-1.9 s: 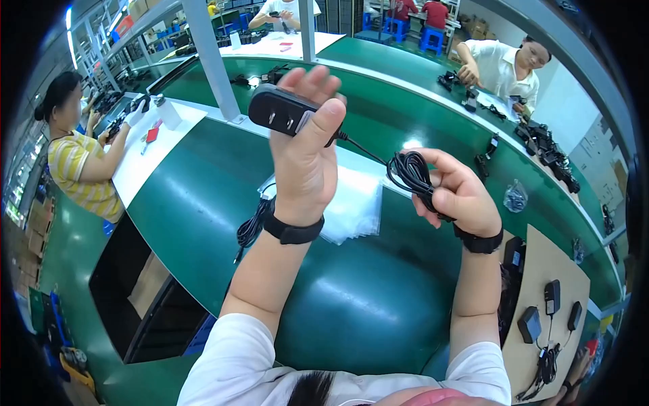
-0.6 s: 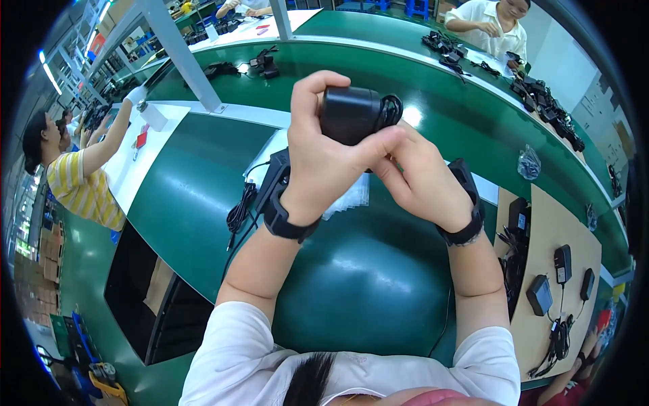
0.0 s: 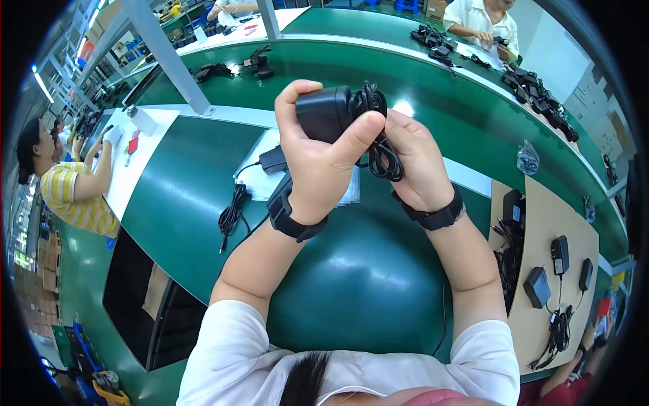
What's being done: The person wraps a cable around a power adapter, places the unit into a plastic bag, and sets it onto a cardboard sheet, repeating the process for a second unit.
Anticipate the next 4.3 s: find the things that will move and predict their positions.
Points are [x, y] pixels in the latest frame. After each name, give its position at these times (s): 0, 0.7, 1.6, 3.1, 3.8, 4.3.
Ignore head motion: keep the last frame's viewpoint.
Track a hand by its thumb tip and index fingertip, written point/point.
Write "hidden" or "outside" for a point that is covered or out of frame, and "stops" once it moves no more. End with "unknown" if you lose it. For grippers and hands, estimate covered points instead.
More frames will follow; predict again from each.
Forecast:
black power adapter with coiled cable: [327, 115] [338, 108] [491, 84] [349, 114] [328, 154] [341, 123]
clear plastic bag: hidden hidden [323, 172] [332, 155] [315, 152] [314, 114]
left hand: [376, 116]/[315, 83] [366, 124]/[328, 67] [324, 176]/[313, 178] [326, 110]/[318, 112] [321, 117]/[318, 116] [365, 141]/[365, 132]
right hand: [381, 113]/[359, 110] [351, 156]/[383, 89] [513, 86]/[509, 65] [366, 132]/[377, 88] [348, 174]/[350, 144] [358, 141]/[353, 133]

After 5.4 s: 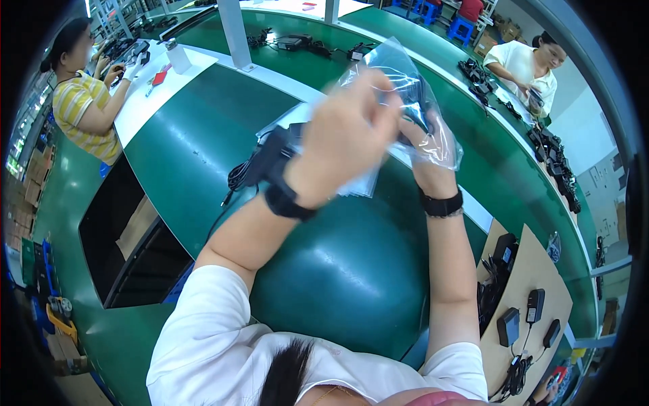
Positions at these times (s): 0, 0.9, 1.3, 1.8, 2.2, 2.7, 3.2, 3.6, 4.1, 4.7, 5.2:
black power adapter with coiled cable: [404, 99] [392, 110] [373, 114] [365, 108] [363, 107] [343, 93] [358, 102] [379, 119] [386, 140] [397, 135] [391, 141]
clear plastic bag: [404, 104] [416, 121] [402, 126] [391, 112] [386, 113] [385, 97] [417, 86] [421, 114] [413, 131] [418, 126] [409, 123]
left hand: [399, 110]/[386, 89] [403, 121]/[405, 109] [394, 125]/[399, 116] [389, 117]/[392, 106] [388, 120]/[394, 109] [366, 101]/[374, 95] [386, 112]/[388, 93] [407, 140]/[407, 114] [400, 129]/[395, 120] [398, 121]/[394, 107] [391, 114]/[398, 117]
right hand: [403, 123]/[404, 105] [411, 125]/[410, 112] [391, 137]/[395, 121] [417, 119]/[409, 102] [406, 129]/[399, 111] [436, 116]/[427, 115] [451, 117]/[414, 96] [428, 122]/[416, 114] [416, 130]/[415, 123] [438, 113]/[413, 109] [434, 110]/[407, 107]

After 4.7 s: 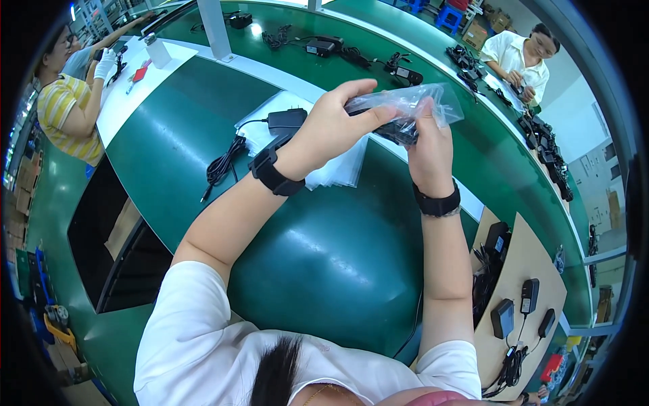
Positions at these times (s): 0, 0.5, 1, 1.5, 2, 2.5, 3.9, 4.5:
black power adapter with coiled cable: [383, 122] [376, 128] [359, 127] [479, 143] hidden hidden [533, 207] [533, 207]
clear plastic bag: [406, 112] [396, 108] [370, 115] [479, 140] hidden hidden [533, 207] [533, 207]
black power adapter with coiled cable: [406, 75] [406, 75] [406, 75] [406, 75] [397, 50] [373, 91] [349, 103] [300, 74]
left hand: [384, 106]/[380, 92] [376, 99]/[383, 102] [362, 78]/[364, 91] [227, 10]/[250, 2] [185, 33]/[227, 13] [355, 67]/[391, 95] [390, 128]/[371, 85] [351, 83]/[312, 45]
right hand: [427, 98]/[400, 94] [423, 95]/[393, 92] [391, 115]/[379, 104] [462, 142]/[468, 134] [445, 76]/[446, 63] [390, 94]/[406, 38] [399, 112]/[374, 92] [389, 119]/[362, 131]

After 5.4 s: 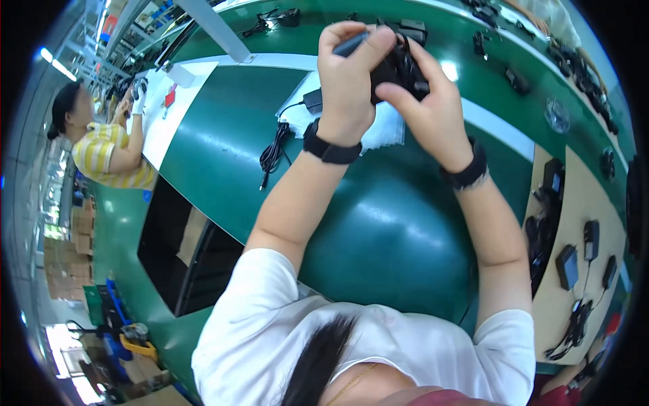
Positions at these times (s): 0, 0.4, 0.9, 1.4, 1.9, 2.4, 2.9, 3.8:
black power adapter with coiled cable: [373, 63] [544, 57] [560, 57] [470, 32] [440, 41] [387, 93] [409, 61] [376, 52]
clear plastic bag: hidden [373, 114] [368, 114] [373, 106] [402, 97] [368, 110] [379, 41] [378, 48]
left hand: [385, 35]/[363, 23] [390, 125]/[372, 109] [366, 117]/[352, 118] [373, 95]/[351, 100] [406, 86]/[374, 94] [371, 54]/[371, 66] [417, 84]/[410, 79] [433, 110]/[428, 106]
right hand: [384, 86]/[401, 40] [553, 41]/[553, 23] unknown

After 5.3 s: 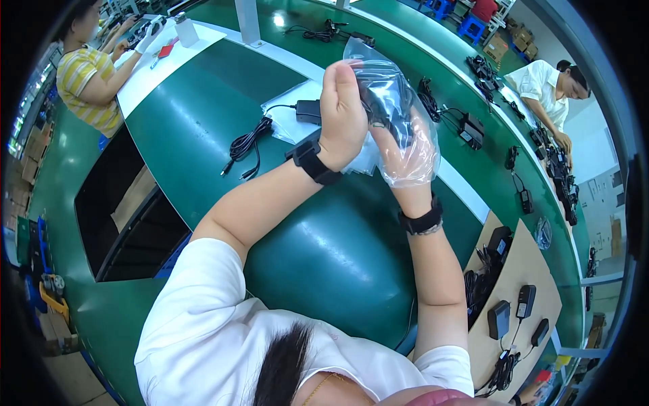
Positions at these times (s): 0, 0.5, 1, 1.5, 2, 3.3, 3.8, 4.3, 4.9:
black power adapter with coiled cable: [381, 96] [391, 97] [389, 107] [377, 99] [378, 90] [398, 114] [401, 120] [385, 100] [452, 99]
clear plastic bag: [393, 114] [412, 114] [412, 122] [405, 110] [426, 90] [417, 100] [413, 101] [392, 91] [452, 98]
left hand: [341, 66]/[362, 67] [396, 111]/[401, 102] [399, 112]/[402, 103] [383, 103]/[389, 97] [384, 98]/[387, 83] [392, 107]/[386, 109] [384, 94]/[388, 115] [384, 88]/[382, 89] [356, 55]/[352, 37]
right hand: [373, 131]/[391, 105] [398, 128]/[423, 101] [392, 133]/[396, 114] [417, 124]/[417, 95] [454, 108]/[450, 103] [423, 109]/[409, 111] [418, 107]/[408, 117] [414, 102]/[395, 108] [450, 108]/[449, 97]

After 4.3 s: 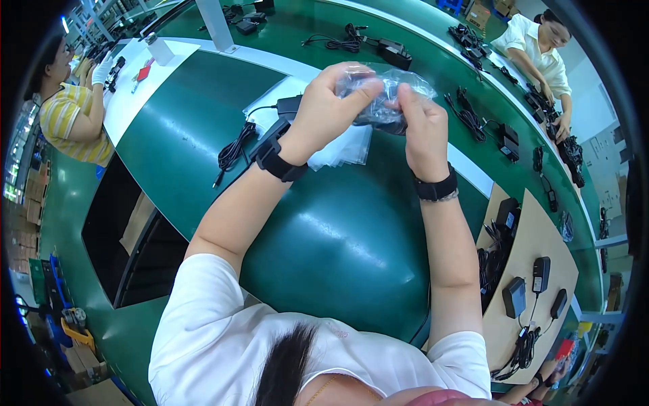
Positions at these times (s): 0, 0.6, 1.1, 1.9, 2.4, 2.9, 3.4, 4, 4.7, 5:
black power adapter with coiled cable: [377, 110] [455, 86] [420, 96] stops
clear plastic bag: [385, 96] [456, 85] [420, 96] stops
black power adapter with coiled cable: [393, 52] [393, 52] [393, 52] [422, 25] [225, 32] [348, 69] [353, 75] [363, 83] [308, 94] [334, 72]
left hand: [373, 76]/[370, 76] [334, 47]/[326, 26] [125, 103]/[161, 54] [364, 86]/[331, 11] [174, 34]/[217, 6] [362, 92]/[348, 44] [377, 88]/[360, 60] [401, 108]/[371, 73] [370, 98]/[318, 53] [386, 95]/[355, 59]
right hand: [409, 86]/[388, 95] [446, 83]/[444, 71] [413, 64]/[436, 43] outside [308, 146]/[309, 82] [399, 85]/[394, 64] [380, 98]/[393, 48] [391, 107]/[388, 53] [395, 87]/[367, 98] [391, 85]/[373, 79]

